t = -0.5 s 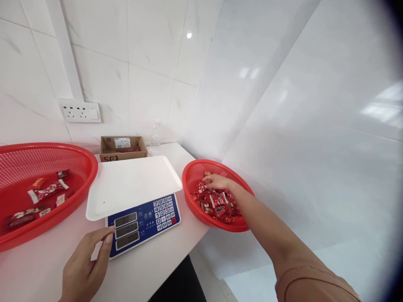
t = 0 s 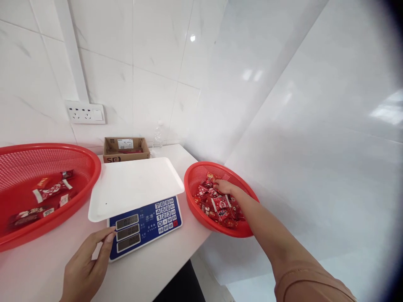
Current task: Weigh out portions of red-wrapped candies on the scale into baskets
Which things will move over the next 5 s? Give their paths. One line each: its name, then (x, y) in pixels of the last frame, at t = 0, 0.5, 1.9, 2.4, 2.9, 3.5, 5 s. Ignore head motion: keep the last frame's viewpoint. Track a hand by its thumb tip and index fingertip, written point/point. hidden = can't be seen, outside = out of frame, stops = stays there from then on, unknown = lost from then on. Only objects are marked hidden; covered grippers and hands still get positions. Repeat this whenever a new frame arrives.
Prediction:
red-wrapped candy with white lettering: hidden (209, 174) (144, 188) stops
pair of red-and-white wrapped candies: hidden hidden hidden hidden (177, 173) (155, 184) (155, 184)
right hand: (211, 186)/(211, 183) (213, 173)/(212, 174) (201, 188)/(200, 185) (193, 188)/(193, 185) (173, 175)/(172, 169) (149, 164)/(151, 159) (208, 185)/(208, 182)

